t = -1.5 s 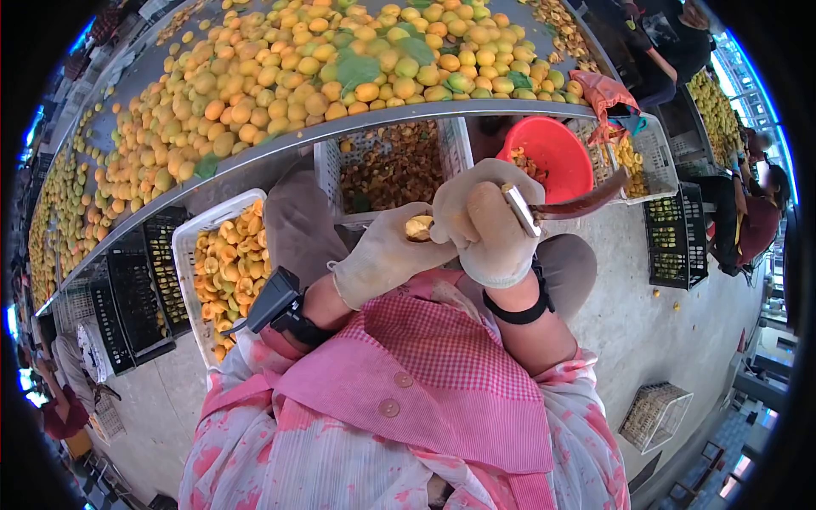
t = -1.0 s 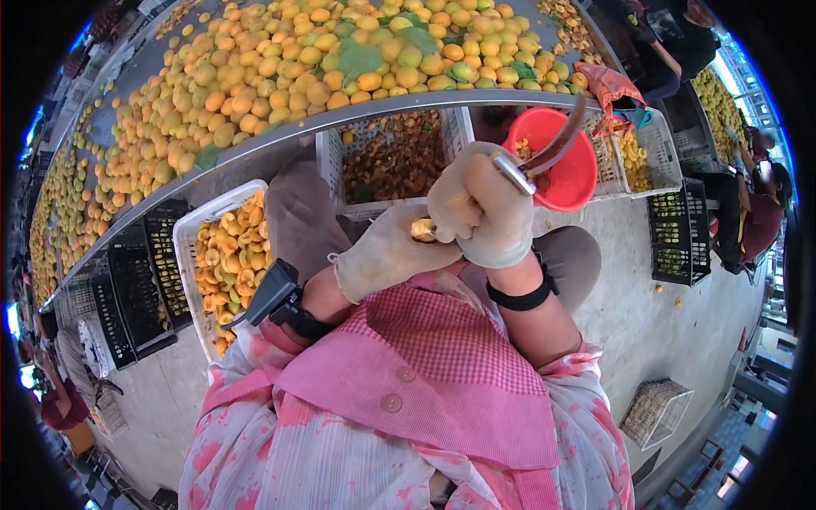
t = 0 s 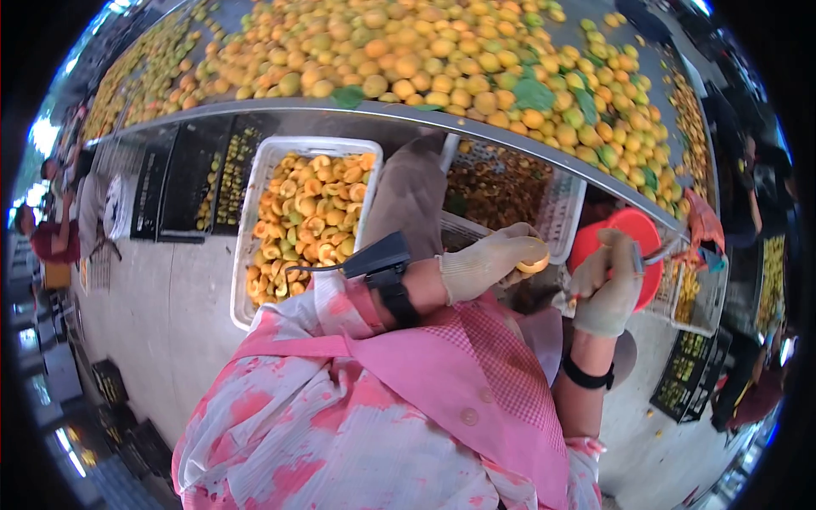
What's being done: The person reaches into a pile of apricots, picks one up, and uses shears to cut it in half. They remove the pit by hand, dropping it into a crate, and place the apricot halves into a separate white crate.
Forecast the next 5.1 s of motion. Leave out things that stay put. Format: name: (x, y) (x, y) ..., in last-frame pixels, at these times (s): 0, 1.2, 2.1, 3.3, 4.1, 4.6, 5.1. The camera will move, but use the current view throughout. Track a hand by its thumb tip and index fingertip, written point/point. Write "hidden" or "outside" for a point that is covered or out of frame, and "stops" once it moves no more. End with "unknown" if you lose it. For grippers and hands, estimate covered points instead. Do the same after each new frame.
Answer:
red-handled curved knife: (625, 265) (554, 238) (605, 271) (669, 271) (680, 271) (684, 260) (681, 262)
left hand: (543, 245)/(541, 258) (347, 201)/(348, 199) (573, 150)/(572, 128) (645, 99)/(642, 82) (643, 108)/(635, 93) (647, 82)/(656, 67) (625, 83)/(623, 70)
right hand: (637, 241)/(611, 243) (530, 227)/(521, 218) (594, 262)/(582, 250) (662, 258)/(656, 247) (673, 256)/(665, 246) (676, 242)/(669, 233) (671, 242)/(661, 236)

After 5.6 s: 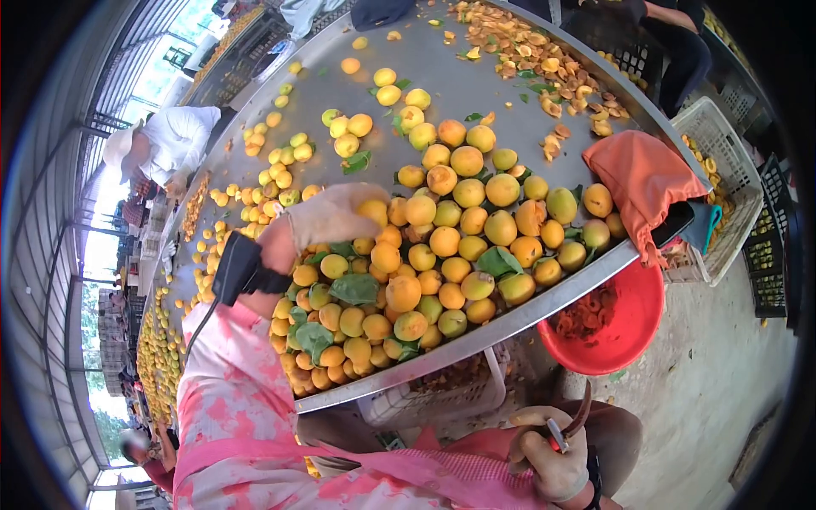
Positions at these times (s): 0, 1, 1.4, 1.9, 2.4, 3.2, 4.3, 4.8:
red-handled curved knife: (561, 437) (568, 436) (563, 424) (580, 408) (556, 449) (573, 470) (653, 431) (669, 406)
blemished orange apricot: (530, 217) (530, 217) (530, 217) (530, 217) (530, 217) (531, 213) (659, 388) (652, 358)
yellow-orange apricot: (423, 135) (408, 179) hidden hidden hidden hidden hidden hidden
yellow apricot: (411, 119) (411, 119) (411, 119) (419, 116) (461, 224) hidden hidden hidden
left hand: (379, 232)/(386, 202) (426, 175)/(415, 179) (431, 163)/(418, 153) (430, 120)/(414, 104) (451, 213)/(452, 183) (543, 235)/(535, 196) (666, 407)/(676, 385) (658, 354)/(665, 359)
right hand: (529, 437)/(515, 421) (533, 437)/(521, 422) (525, 424)/(516, 405) (546, 410)/(536, 393) (523, 455)/(512, 438) (540, 479)/(532, 458) (643, 442)/(688, 391) (661, 415)/(688, 367)

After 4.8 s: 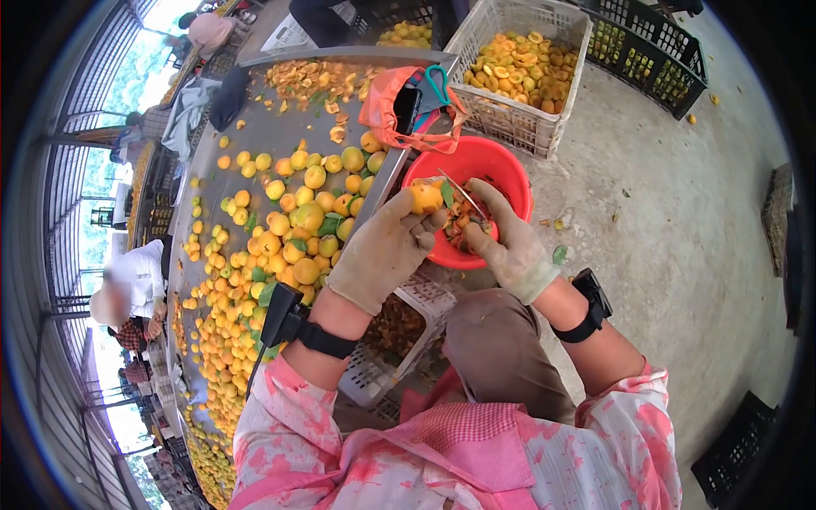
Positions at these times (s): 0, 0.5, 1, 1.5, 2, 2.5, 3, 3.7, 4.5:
red-handled curved knife: (483, 219) (478, 221) (481, 224) (472, 225) (460, 229) (462, 232) (475, 217) (459, 242) (459, 236)
blemished orange apricot: (425, 199) (442, 192) (439, 199) (438, 198) (426, 205) (422, 212) (419, 206) (426, 218) (418, 215)
left hand: (399, 191)/(423, 190) (433, 230)/(448, 210) (436, 228)/(447, 208) (435, 229)/(449, 210) (429, 219)/(431, 201) (400, 212)/(422, 208) (402, 210)/(419, 198) (408, 216)/(431, 212) (395, 212)/(423, 213)
right hand: (469, 230)/(480, 180) (467, 231)/(477, 168) (466, 234)/(474, 174) (461, 235)/(469, 175) (449, 237)/(454, 184) (448, 238)/(450, 187) (465, 226)/(473, 189) (446, 250)/(454, 192) (448, 247)/(451, 193)

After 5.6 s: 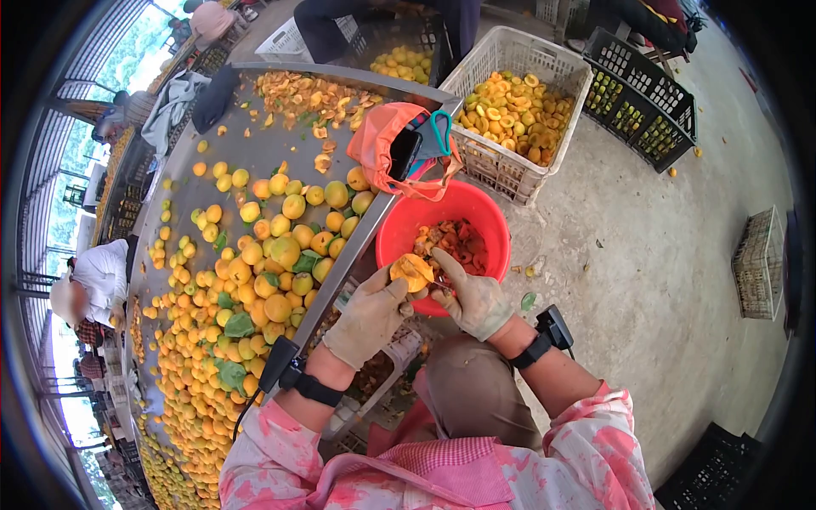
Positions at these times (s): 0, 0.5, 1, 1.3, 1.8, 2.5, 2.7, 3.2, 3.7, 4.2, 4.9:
red-handled curved knife: (446, 288) (448, 287) (451, 283) (454, 279) (459, 274) (448, 285) (449, 285) (445, 285) (445, 288) (463, 278) (455, 286)
blemished orange apricot: (411, 273) (414, 276) (413, 271) (405, 265) (401, 256) (420, 270) (423, 273) (418, 275) (417, 281) (427, 267) (426, 274)
left hand: (404, 279)/(422, 269) (404, 283)/(422, 274) (409, 306)/(419, 290) (400, 282)/(411, 264) (390, 276)/(398, 254) (411, 285)/(423, 275) (411, 299)/(419, 280) (413, 286)/(416, 267) (406, 300)/(415, 284) (425, 276)/(425, 255) (427, 286)/(423, 270)
right hand: (435, 294)/(441, 248) (436, 296)/(441, 250) (439, 288)/(445, 242) (443, 285)/(450, 240) (449, 281)/(458, 242) (445, 291)/(447, 247) (445, 291)/(446, 248) (438, 291)/(441, 249) (440, 294)/(437, 250) (454, 286)/(462, 245) (462, 292)/(444, 244)

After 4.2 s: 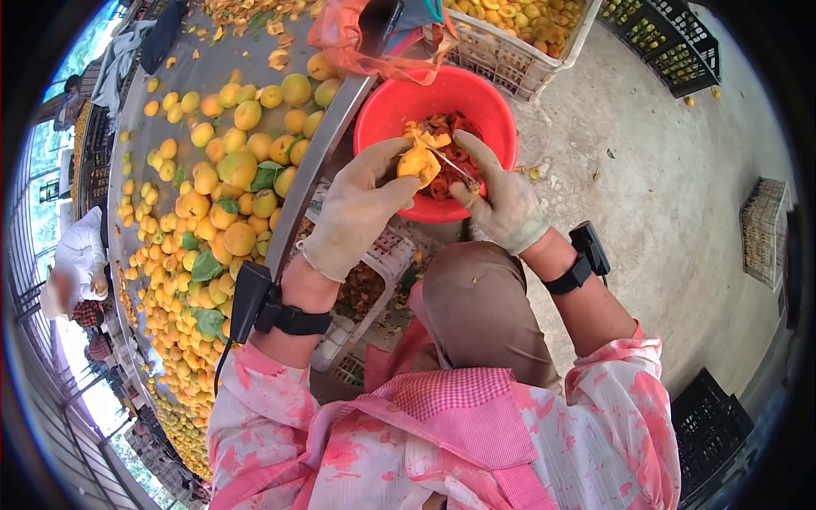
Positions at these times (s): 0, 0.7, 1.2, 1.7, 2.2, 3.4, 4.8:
red-handled curved knife: (467, 178) (456, 189) (466, 180) (476, 155) (406, 274) outside (387, 365)
blemished orange apricot: (418, 164) (417, 174) (421, 173) (410, 176) (368, 299) (328, 502) (291, 412)
left hand: (416, 177)/(414, 149) (419, 190)/(412, 169) (421, 190)/(412, 162) (414, 203)/(402, 157) (389, 338)/(344, 261) (348, 508)/(323, 495) (286, 419)/(283, 395)
right hand: (455, 189)/(463, 136) (465, 197)/(439, 135) (463, 186)/(458, 132) (447, 181)/(453, 151) (359, 327)/(371, 277) outside/(332, 498) (357, 356)/(363, 352)

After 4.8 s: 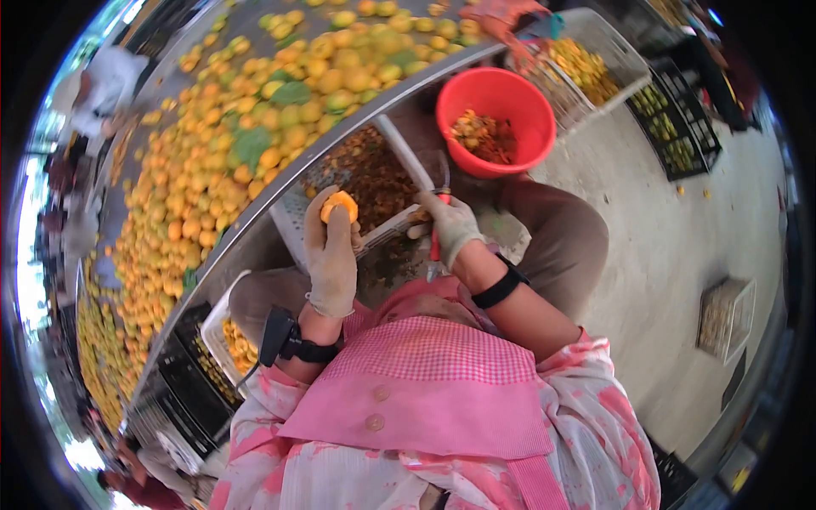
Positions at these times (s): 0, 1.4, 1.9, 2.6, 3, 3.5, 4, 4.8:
red-handled curved knife: (440, 217) (361, 183) (394, 210) (407, 202) (418, 194) (366, 233) (393, 216) (427, 212)
large yellow apricot: hidden hidden hidden (303, 38) (330, 139) (327, 235) (359, 206) (348, 215)
left hand: (333, 207)/(337, 191) (190, 272)/(182, 267) (276, 83)/(263, 66) (309, 42)/(299, 31) (317, 150)/(313, 120) (327, 257)/(315, 218) (339, 254)/(344, 253) (331, 229)/(349, 185)
right hand: (423, 193)/(419, 203) (353, 190)/(353, 173) (392, 213)/(391, 196) (399, 223)/(399, 221) (400, 169)/(385, 170) (345, 213)/(329, 205) (370, 184)/(355, 178) (427, 214)/(427, 227)

